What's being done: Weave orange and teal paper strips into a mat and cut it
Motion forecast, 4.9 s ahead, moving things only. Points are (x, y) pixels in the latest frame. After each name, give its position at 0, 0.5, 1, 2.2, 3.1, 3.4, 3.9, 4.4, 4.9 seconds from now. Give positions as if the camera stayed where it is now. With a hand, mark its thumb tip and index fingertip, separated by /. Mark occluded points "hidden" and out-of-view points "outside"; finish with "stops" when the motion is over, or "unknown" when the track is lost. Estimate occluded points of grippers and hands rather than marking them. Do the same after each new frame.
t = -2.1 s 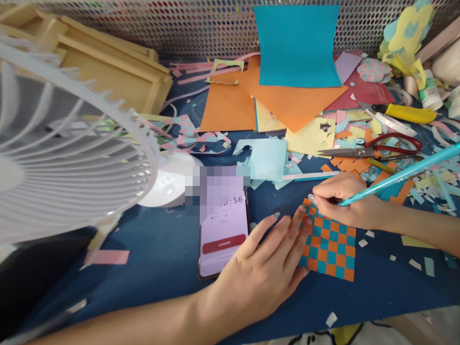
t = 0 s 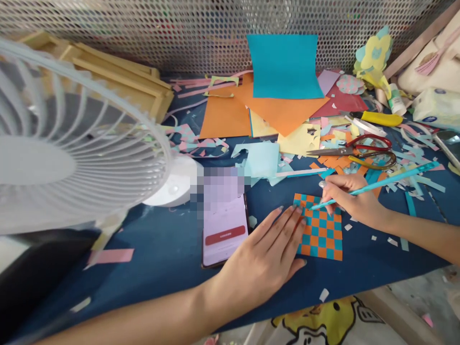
teal pencil: (374, 186) (374, 186) (375, 182) (375, 184) (391, 214) stops
right hand: (316, 187)/(329, 209) (317, 184)/(328, 207) (318, 186)/(332, 213) (322, 187)/(337, 217) (334, 208)/(345, 231) (334, 208)/(346, 233) (335, 208)/(343, 232) (336, 210)/(351, 238) (338, 213)/(357, 242)

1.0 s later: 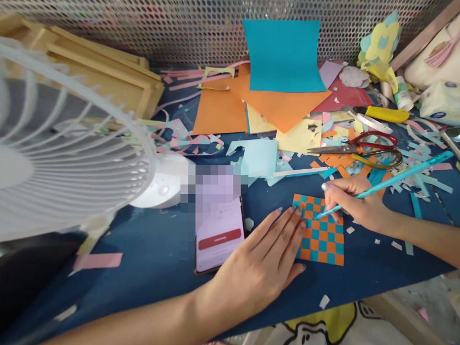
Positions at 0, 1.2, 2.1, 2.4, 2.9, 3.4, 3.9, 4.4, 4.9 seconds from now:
teal pencil: (383, 185) (383, 187) (399, 219) (398, 218) (397, 221) (399, 218) (399, 220) stops
right hand: (319, 187)/(335, 216) (324, 189)/(339, 221) (336, 211)/(348, 236) (336, 211)/(349, 237) (337, 211)/(346, 236) (339, 213)/(355, 243) (341, 217)/(360, 248) (342, 217)/(361, 253) (341, 222)/(366, 255)

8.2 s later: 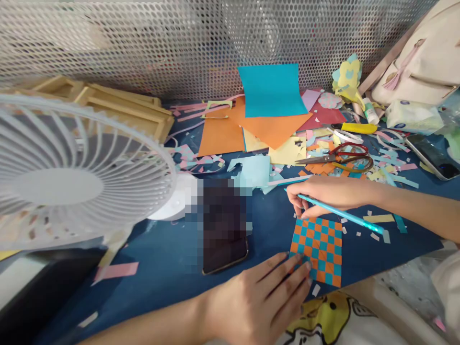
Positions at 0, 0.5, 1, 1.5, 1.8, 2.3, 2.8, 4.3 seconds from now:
orange and teal woven paper mat: (317, 250) (316, 251) (294, 224) (306, 222) stops
teal pencil: (338, 212) (329, 221) (344, 208) (356, 220) (377, 188) (341, 171) (339, 173) (338, 167)
left hand: (297, 311)/(308, 288) (300, 327)/(310, 307) (300, 342)/(310, 337) (302, 284)/(307, 255) (305, 273)/(300, 219) (299, 255)/(293, 214) stops
right hand: (301, 214)/(306, 208) (310, 209)/(309, 221) (307, 202)/(313, 192) (325, 208)/(331, 199) (322, 170)/(303, 168) (294, 174)/(308, 189) (293, 175)/(307, 191) (295, 177)/(312, 197)

